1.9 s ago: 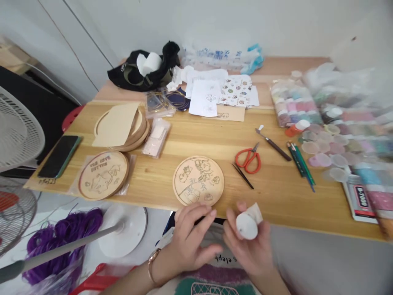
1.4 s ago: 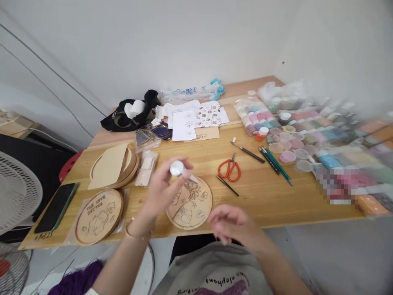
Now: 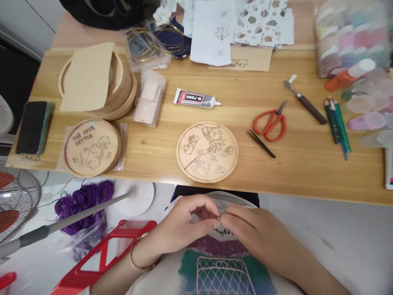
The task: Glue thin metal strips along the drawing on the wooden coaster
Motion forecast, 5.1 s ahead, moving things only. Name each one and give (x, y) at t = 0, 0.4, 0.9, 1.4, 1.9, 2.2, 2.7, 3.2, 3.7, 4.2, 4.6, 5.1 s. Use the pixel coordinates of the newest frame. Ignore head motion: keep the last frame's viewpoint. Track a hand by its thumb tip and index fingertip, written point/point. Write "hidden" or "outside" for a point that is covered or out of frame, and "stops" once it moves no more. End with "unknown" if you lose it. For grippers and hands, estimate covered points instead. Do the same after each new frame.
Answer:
thin gold metal strip: (220, 218) (221, 218) (222, 212) (222, 199) (217, 179) (217, 179) (216, 180) (216, 179) (216, 180) (215, 180) (217, 176) (218, 176)
left hand: (219, 221)/(219, 219) (219, 217)/(219, 221) (218, 209)/(217, 216) (214, 196)/(216, 197) (206, 182)/(212, 175) (208, 182)/(214, 174) (209, 181)/(213, 173) (209, 180)/(214, 172) (207, 175)/(214, 170) (208, 176)/(211, 172) (210, 177)/(211, 178) (211, 176)/(215, 170)
right hand: (231, 219)/(227, 229) (230, 220)/(225, 222) (237, 212)/(228, 217) (232, 201)/(227, 204) (228, 180)/(224, 183) (225, 180)/(223, 185) (224, 180)/(221, 185) (223, 180)/(222, 187) (224, 179)/(222, 186) (224, 179)/(221, 185) stops

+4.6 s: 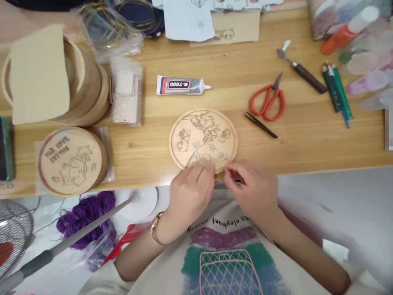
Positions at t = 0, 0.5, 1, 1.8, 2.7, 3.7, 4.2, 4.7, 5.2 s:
left hand: (212, 171)/(213, 172) (212, 170)/(216, 163) (213, 168)/(216, 161) (213, 169)/(218, 159) (213, 169)/(217, 161) (213, 168)/(217, 162) (212, 168)/(216, 161) stops
right hand: (229, 168)/(226, 172) (227, 167)/(225, 174) (227, 168)/(226, 175) (229, 167)/(227, 175) (228, 166)/(226, 171) (227, 161)/(225, 166) stops

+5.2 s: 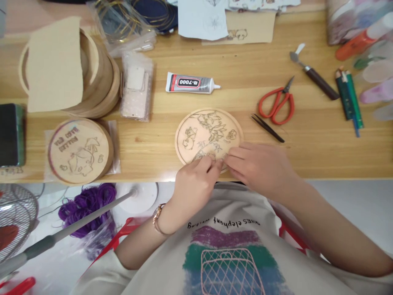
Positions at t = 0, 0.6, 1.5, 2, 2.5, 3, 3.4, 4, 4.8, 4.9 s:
thin gold metal strip: hidden hidden hidden hidden hidden hidden hidden hidden (270, 149) (263, 154)
left hand: (218, 166)/(219, 163) (216, 165)/(217, 165) (215, 166)/(219, 163) (216, 166)/(220, 162) (211, 167)/(219, 157) (215, 169)/(219, 163) (218, 171)/(222, 162) (220, 170)/(220, 165) (197, 164)/(192, 136) (202, 173)/(190, 133)
right hand: (230, 159)/(234, 169) (231, 158)/(233, 168) (235, 160)/(238, 167) (235, 157)/(238, 163) (233, 157)/(240, 166) (233, 156)/(240, 167) (233, 157)/(238, 167) (233, 158)/(239, 167) (286, 152)/(281, 145) (268, 160)/(265, 148)

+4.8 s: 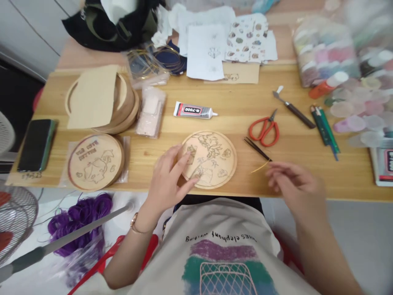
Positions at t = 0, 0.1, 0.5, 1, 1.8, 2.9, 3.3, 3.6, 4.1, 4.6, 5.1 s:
thin gold metal strip: (260, 167) (253, 171) (256, 167) (254, 161) (255, 142) stops
left hand: (196, 178)/(193, 153) (200, 186)/(191, 150) (205, 192)/(188, 150) (208, 188)/(188, 155) (213, 191)/(204, 167) (220, 184)/(218, 166) (217, 177)/(221, 166) (214, 176)/(222, 172) (213, 177)/(220, 174) (217, 181)/(224, 174) (219, 180)/(223, 174)
right hand: (273, 171)/(268, 164) (257, 177)/(255, 166) (232, 175)/(234, 166) (232, 173)/(233, 164) (233, 189)/(227, 188) (239, 172)/(235, 175) (235, 171)/(233, 175) (237, 167)/(236, 174) (233, 167)/(235, 176) stops

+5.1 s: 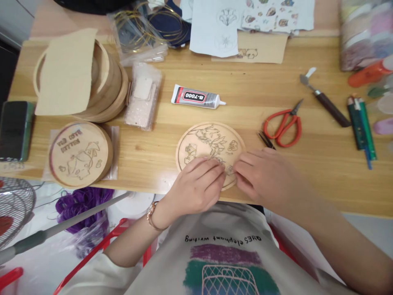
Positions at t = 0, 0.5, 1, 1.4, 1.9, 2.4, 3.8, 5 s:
black tweezers: (268, 142) (268, 142) (268, 142) (268, 142) (268, 142) (268, 142) (325, 195) (253, 193)
right hand: (237, 169)/(239, 178) (236, 170)/(239, 178) (237, 169)/(239, 177) (238, 170)/(240, 178) (255, 174)/(257, 182) (297, 200)/(312, 209) (339, 201)/(340, 197) (251, 196)/(246, 189)

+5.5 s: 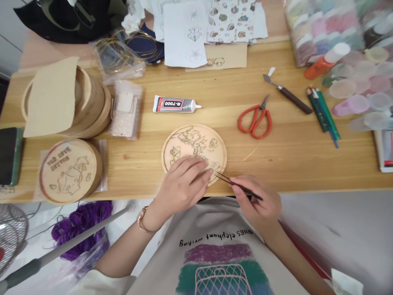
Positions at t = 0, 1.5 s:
right hand: (234, 186)/(227, 182) (223, 183)/(224, 179)

